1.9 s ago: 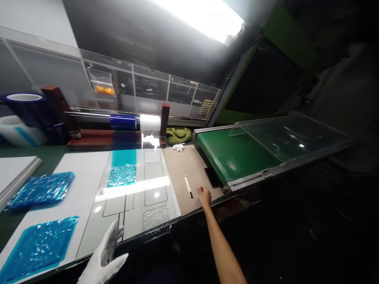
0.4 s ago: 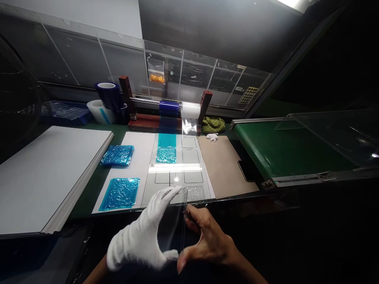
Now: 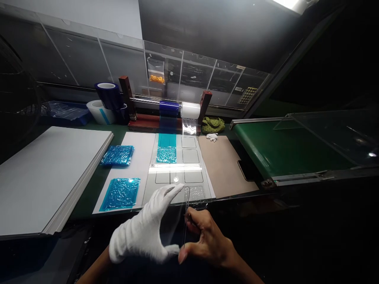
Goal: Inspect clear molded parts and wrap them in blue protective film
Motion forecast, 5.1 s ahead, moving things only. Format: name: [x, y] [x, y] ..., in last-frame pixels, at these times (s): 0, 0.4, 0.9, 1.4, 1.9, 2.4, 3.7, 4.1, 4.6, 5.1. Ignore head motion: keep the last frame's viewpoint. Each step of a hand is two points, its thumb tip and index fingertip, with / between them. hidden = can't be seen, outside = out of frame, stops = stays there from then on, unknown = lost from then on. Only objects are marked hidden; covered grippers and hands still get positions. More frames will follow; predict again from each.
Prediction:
slim utility knife: [189, 219] [209, 187] [229, 181] stops
clear molded plate: [176, 220] [166, 197] [174, 198] [195, 188] [193, 173] stops
plate in blue film: [166, 155] [166, 155] [166, 155] [166, 155] [166, 155] [166, 155] [167, 158] [164, 169] [160, 197] [160, 195]
left hand: [179, 249]/[182, 185] [170, 211]/[159, 173] [163, 187]/[189, 190] [187, 174]/[206, 173] [179, 204]/[198, 198] [176, 207]/[189, 203] [158, 152]/[159, 154] [158, 167]/[150, 169] [151, 209]/[138, 221] [150, 209]/[143, 217]
right hand: [173, 267]/[181, 229] [203, 192]/[203, 186] [213, 174]/[214, 163] [200, 202]/[196, 169] [198, 178]/[196, 160] [203, 173]/[204, 159] [196, 166]/[195, 165] [171, 172]/[175, 180] [169, 212]/[175, 222] [200, 193]/[200, 195]

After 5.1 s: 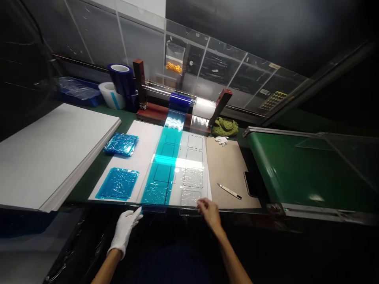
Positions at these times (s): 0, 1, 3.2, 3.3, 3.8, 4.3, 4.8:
slim utility knife: [229, 191] [196, 185] [216, 226] [212, 220] [168, 179] [185, 185] [204, 206]
clear plate with wrinkled film: [191, 197] [190, 198] hidden [163, 171] stops
left hand: [144, 208]/[136, 214] [179, 200]/[177, 193] unknown
right hand: [198, 201]/[197, 203] [190, 184]/[188, 188] [206, 215]/[205, 215] [203, 211]/[201, 211] [158, 179]/[157, 182] [178, 181]/[177, 186] [197, 200]/[195, 201]

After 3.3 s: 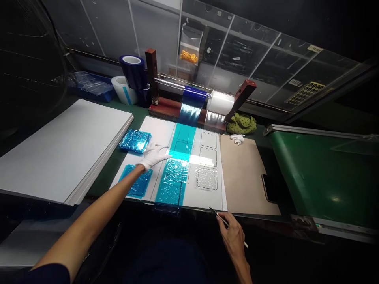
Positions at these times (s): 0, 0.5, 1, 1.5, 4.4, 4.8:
slim utility knife: [229, 227] [181, 180] [199, 187] [220, 211] hidden hidden
right hand: [219, 216]/[217, 216] [171, 179]/[170, 182] [191, 182]/[190, 187] [212, 203]/[209, 204] outside outside

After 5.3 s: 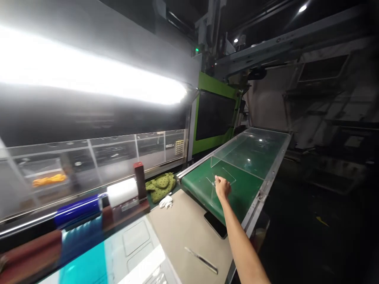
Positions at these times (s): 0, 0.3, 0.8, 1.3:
clear molded plate: [207, 186] [146, 206] hidden hidden
right hand: [217, 177]/[215, 180] [168, 192]/[166, 194] unknown

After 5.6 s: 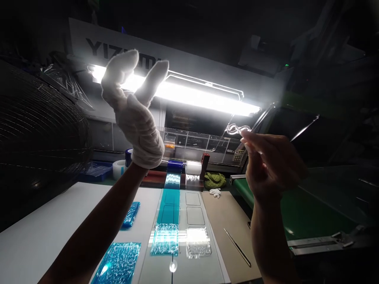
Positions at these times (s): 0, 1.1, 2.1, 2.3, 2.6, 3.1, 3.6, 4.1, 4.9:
clear molded plate: [198, 96] [167, 184] [159, 239] [158, 241] [157, 248] [159, 249] [169, 253] [171, 253] [200, 260]
clear molded plate: [284, 133] [230, 181] [201, 239] [201, 239] [194, 247] [201, 246] [203, 255] [212, 253] [218, 210]
left hand: [150, 83]/[130, 57] [134, 184]/[142, 152] unknown
right hand: [245, 145]/[242, 135] [208, 193]/[203, 193] [210, 279]/[199, 205] [206, 277]/[197, 208] outside/[194, 217] [206, 274]/[197, 210] outside/[202, 222] [221, 278]/[207, 217] [220, 220]/[222, 198]

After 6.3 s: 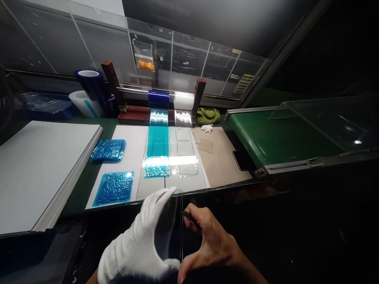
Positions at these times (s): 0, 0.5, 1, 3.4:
slim utility knife: [190, 218] [181, 230] [179, 236] [232, 174]
clear molded plate: [171, 228] [163, 244] [164, 236] hidden
left hand: [176, 255]/[174, 190] [167, 281]/[171, 203] [171, 275]/[176, 197] [229, 233]/[208, 218]
right hand: outside/[183, 226] outside/[171, 242] outside/[178, 248] [307, 202]/[300, 202]

